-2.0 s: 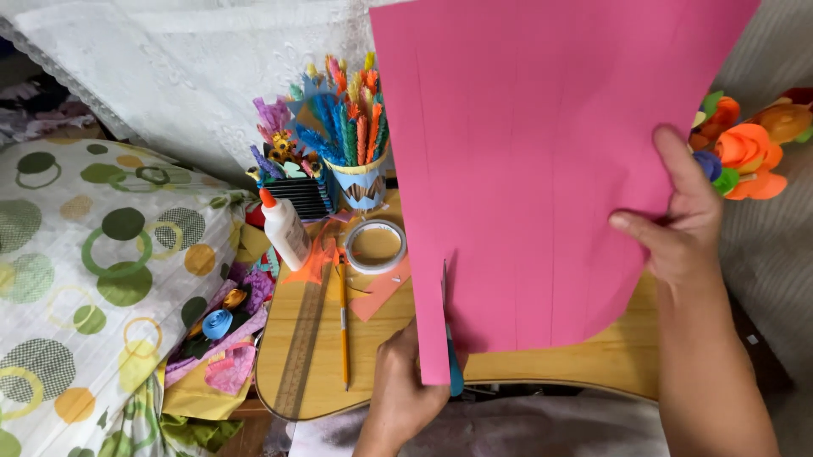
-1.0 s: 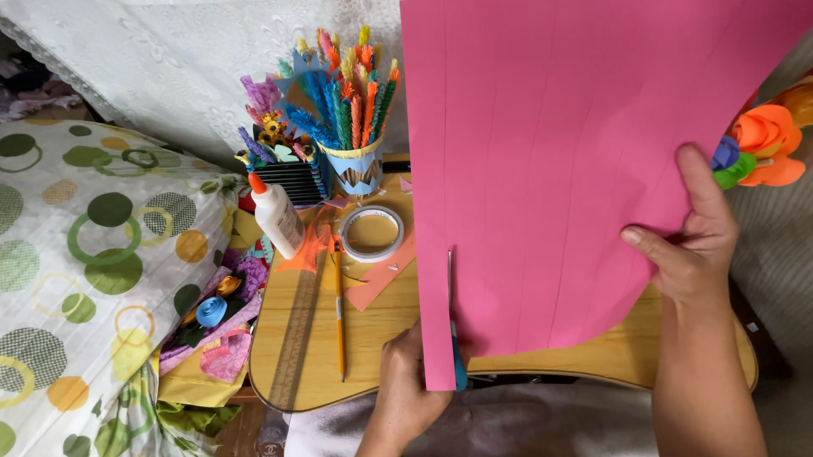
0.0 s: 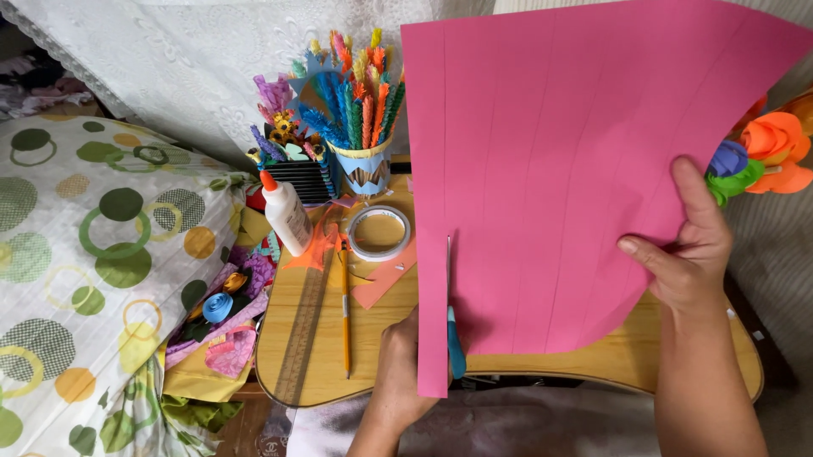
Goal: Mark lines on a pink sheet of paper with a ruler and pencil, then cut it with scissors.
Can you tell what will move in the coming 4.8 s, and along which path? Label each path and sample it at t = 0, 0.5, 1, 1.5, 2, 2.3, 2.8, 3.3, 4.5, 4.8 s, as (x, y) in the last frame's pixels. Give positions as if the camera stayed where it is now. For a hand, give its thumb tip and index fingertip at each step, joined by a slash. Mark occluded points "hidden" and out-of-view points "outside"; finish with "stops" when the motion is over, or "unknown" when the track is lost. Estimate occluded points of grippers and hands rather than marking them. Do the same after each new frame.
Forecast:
pink sheet of paper: (553, 180) (551, 182) (543, 198) (544, 199) (552, 221) (558, 221) stops
scissors with teal handles: (451, 306) (450, 306) (445, 301) (446, 301) (437, 310) (444, 308) (445, 302) (446, 302) (450, 293) (450, 285)
left hand: (448, 346)/(441, 341) (448, 347)/(452, 333) (441, 349)/(437, 339) (441, 346)/(443, 343) (429, 350)/(418, 345) (433, 349)/(438, 323) (433, 347)/(438, 324) (434, 342)/(440, 339) (438, 341)/(440, 325) (441, 333)/(435, 326)
right hand: (625, 244)/(684, 167) (622, 245)/(681, 167) (618, 250)/(674, 174) (619, 250)/(673, 174) (619, 252)/(631, 209) (615, 256)/(643, 208) (618, 255)/(652, 209) (621, 256)/(656, 209) (620, 258)/(652, 214) (622, 260)/(653, 215)

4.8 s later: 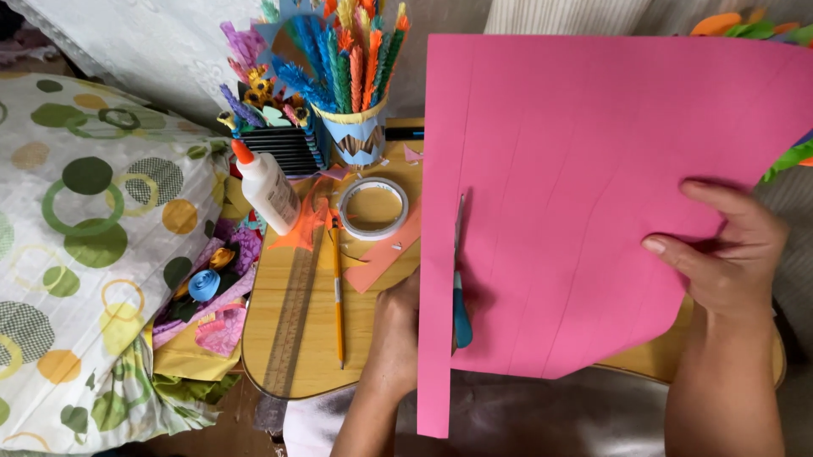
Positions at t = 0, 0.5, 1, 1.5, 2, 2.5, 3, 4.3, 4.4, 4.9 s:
pink sheet of paper: (579, 201) (581, 200) (591, 197) (593, 196) (600, 187) (603, 192) (596, 194) (585, 205) stops
scissors with teal handles: (457, 270) (459, 264) (468, 251) (472, 235) (483, 194) (488, 189) (481, 190) (483, 172) (484, 171) (484, 161)
left hand: (447, 323)/(440, 315) (450, 314)/(460, 299) (457, 307)/(456, 301) (463, 290)/(474, 273) (478, 245)/(484, 230) (475, 236)/(488, 215) (469, 239)/(481, 224) (483, 219)/(478, 216) (476, 225)/(481, 222) (484, 209)/(477, 209)
right hand: (648, 240)/(688, 190) (649, 242)/(693, 190) (651, 240)/(695, 185) (651, 232)/(695, 179) (655, 226)/(700, 175) (658, 226)/(700, 176) (661, 223)/(699, 177) (653, 224)/(687, 177) stops

